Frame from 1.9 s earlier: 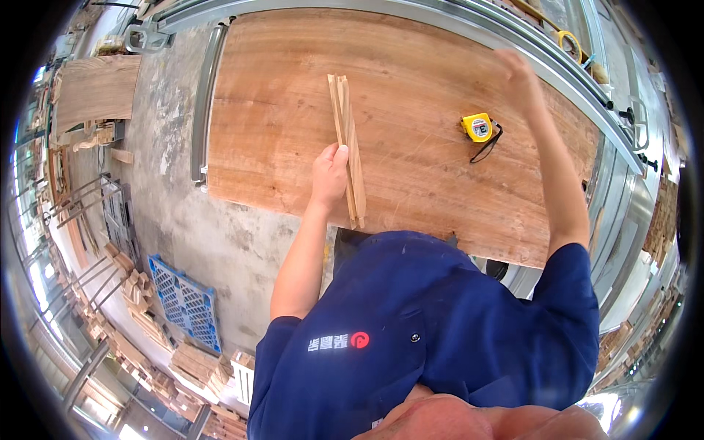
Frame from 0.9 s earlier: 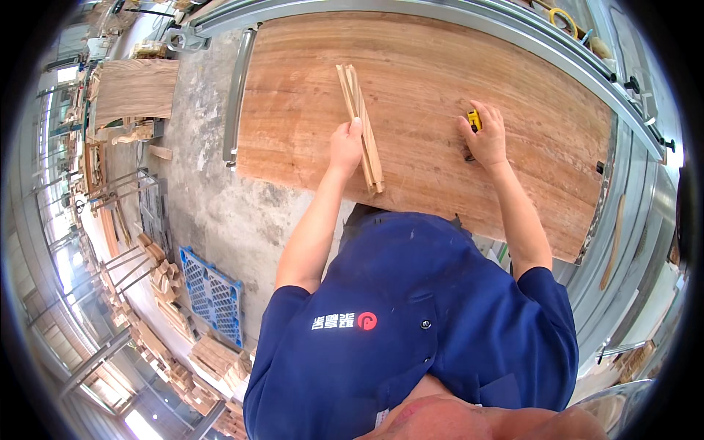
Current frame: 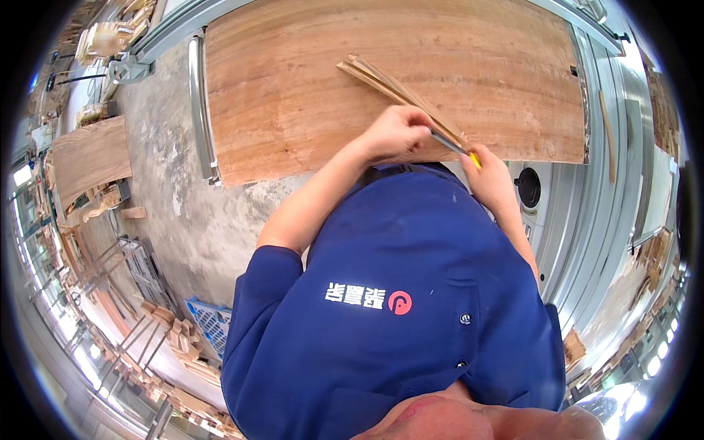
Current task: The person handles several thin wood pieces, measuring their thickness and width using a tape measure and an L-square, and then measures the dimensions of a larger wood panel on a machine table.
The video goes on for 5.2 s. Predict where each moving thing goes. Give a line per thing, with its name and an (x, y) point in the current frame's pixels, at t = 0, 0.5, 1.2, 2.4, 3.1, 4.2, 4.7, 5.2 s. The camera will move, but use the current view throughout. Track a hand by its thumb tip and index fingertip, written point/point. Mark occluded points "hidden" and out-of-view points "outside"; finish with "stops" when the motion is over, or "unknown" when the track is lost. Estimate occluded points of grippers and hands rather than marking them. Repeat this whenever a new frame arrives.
yellow tape measure: (475, 161) (490, 178) (492, 163) (483, 159) (475, 162) (475, 158) (476, 148) (489, 97)
left hand: (428, 133)/(432, 129) (353, 84)/(355, 83) (374, 77)/(373, 82) (365, 75)/(365, 80) (362, 74)/(360, 82) (362, 75)/(362, 83) (361, 78)/(365, 87) (376, 99)/(379, 103)
right hand: (465, 158)/(470, 151) (484, 171)/(486, 173) (484, 155)/(487, 158) (477, 152)/(479, 155) (472, 155)/(473, 157) (472, 151)/(474, 154) (476, 144)/(477, 149) (482, 94)/(483, 98)

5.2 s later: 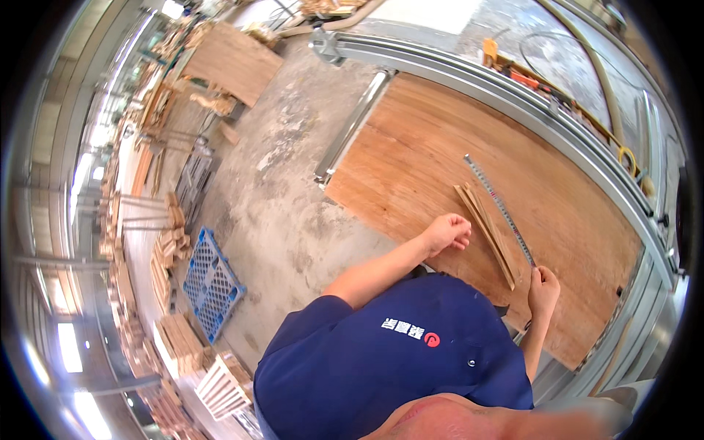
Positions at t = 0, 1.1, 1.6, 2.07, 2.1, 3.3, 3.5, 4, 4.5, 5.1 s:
yellow tape measure: (540, 276) (344, 221) (294, 155) (290, 94) (291, 88) outside outside (238, 3) (218, 19) (214, 21)
left hand: (467, 223)/(467, 228) (280, 211)/(290, 212) (203, 210)/(206, 208) (206, 169)/(210, 165) (209, 163)/(213, 159) (239, 69)/(240, 68) (251, 52)/(252, 52) (246, 79)/(247, 80) (267, 73)/(269, 71) (254, 65)/(258, 65)
right hand: (536, 271)/(535, 274) (340, 222)/(343, 218) (289, 153)/(293, 156) (287, 93)/(290, 95) (288, 89)/(291, 90) (268, 1)/(271, 1) outside (236, 4)/(238, 2) (216, 20)/(217, 19) (211, 21)/(212, 21)

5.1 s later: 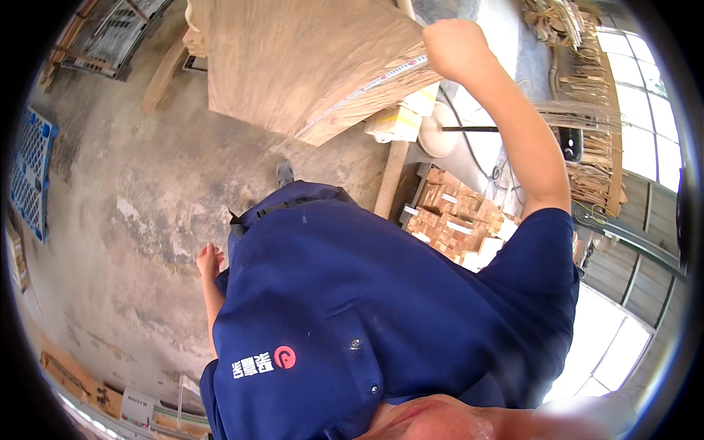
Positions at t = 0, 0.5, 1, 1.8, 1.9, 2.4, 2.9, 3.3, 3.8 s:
yellow tape measure: (438, 64) (461, 37) (456, 32) (452, 37) (450, 38) (439, 31) (420, 44) (411, 57) (359, 135)
left hand: (209, 240)/(213, 243) (220, 257)/(225, 261) (223, 264)/(226, 267) (185, 254)/(192, 252) (189, 261)/(198, 259) (241, 268)/(254, 262) (257, 249)/(274, 252) (253, 248)/(272, 245) (235, 282)/(256, 271)
right hand: (444, 48)/(443, 49) (453, 23)/(453, 23) (450, 19)/(452, 17) (447, 26)/(448, 24) (445, 27)/(447, 25) (439, 20)/(437, 17) (421, 34)/(418, 34) (410, 49)/(411, 49) (343, 132)/(345, 131)

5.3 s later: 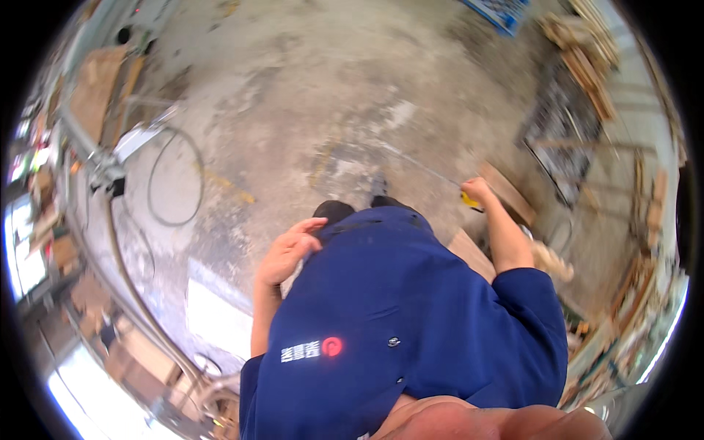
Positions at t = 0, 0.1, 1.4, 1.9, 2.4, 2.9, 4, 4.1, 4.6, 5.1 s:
yellow tape measure: (470, 199) (467, 165) outside outside outside outside (93, 45) (89, 57) (84, 63) (84, 63)
left hand: (311, 239)/(320, 248) (306, 228)/(316, 237) outside outside (117, 47)/(110, 57) (107, 64)/(99, 76) (95, 74)/(89, 81) (95, 74)/(89, 81) (97, 66)/(91, 73) (96, 66)/(91, 73)
right hand: (463, 187)/(462, 190) (457, 153)/(459, 158) outside outside outside outside (92, 50)/(95, 49) (90, 60)/(92, 60) (87, 54)/(85, 56) (86, 49)/(85, 51)

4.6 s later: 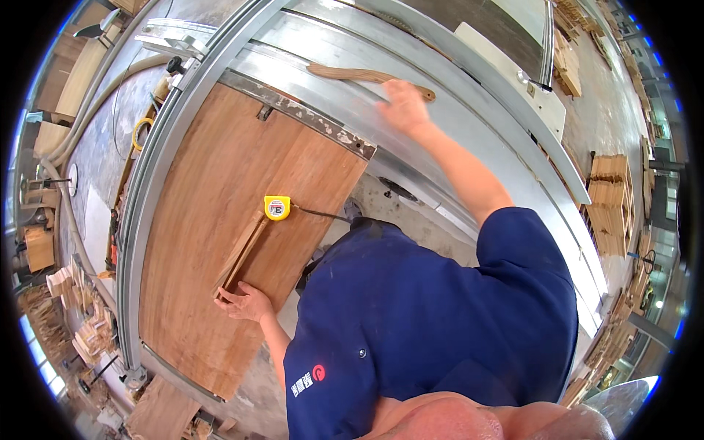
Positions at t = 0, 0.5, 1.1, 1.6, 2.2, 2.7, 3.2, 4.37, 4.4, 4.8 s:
bundle of thin wood strips: (243, 251) (240, 250) (241, 242) (228, 267) (218, 286) (209, 292) (184, 283) (138, 178) stops
curved wooden push stick: (368, 76) (354, 75) (238, 175) (229, 199) (221, 193) (219, 190) (225, 180) (236, 182) (235, 182) (247, 200)
left hand: (239, 283)/(217, 287) (240, 281)/(218, 287) (239, 267)/(219, 262) (234, 296)/(227, 294) (241, 304)/(227, 308) (235, 308)/(225, 315) (209, 305)/(199, 305) (193, 205)/(176, 190) (210, 207)/(194, 190) (255, 216)/(236, 196)
right hand: (379, 106)/(383, 89) (400, 102)/(400, 91) (294, 167)/(287, 151) (288, 200)/(275, 185) (283, 214)/(266, 198) (274, 205)/(259, 185) (283, 206)/(269, 185) (278, 216)/(267, 195) (278, 217)/(266, 196) (281, 224)/(267, 205)

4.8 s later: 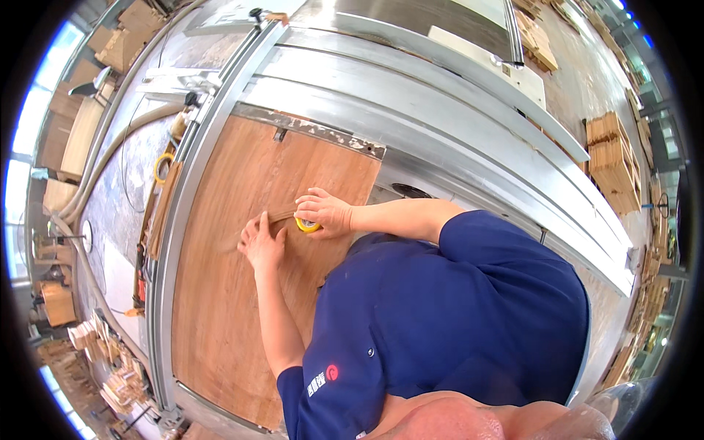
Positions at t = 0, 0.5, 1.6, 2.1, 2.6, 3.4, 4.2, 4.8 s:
yellow tape measure: (307, 221) (311, 183) (311, 183) (311, 185) (314, 188) (309, 189) (306, 190) (300, 187)
curved wooden push stick: (275, 218) (300, 242) (328, 211) (469, 71) (494, 74) (509, 84) stops
small pale wood sliver: hidden hidden hidden hidden (520, 145) (506, 151) (530, 142) (555, 120)
left hand: (284, 232)/(264, 216) (290, 256)/(281, 249) (321, 230)/(301, 217) (318, 188)/(299, 175) (315, 190)/(296, 180) (310, 191)/(291, 183) (306, 194)/(291, 184) (313, 168)/(302, 159)
right hand: (312, 233)/(296, 215) (311, 236)/(301, 219) (367, 216)/(370, 203) (501, 98)/(503, 88) (535, 99)/(536, 97) (531, 155)/(532, 155) (554, 143)/(554, 143) (538, 179)/(545, 174)

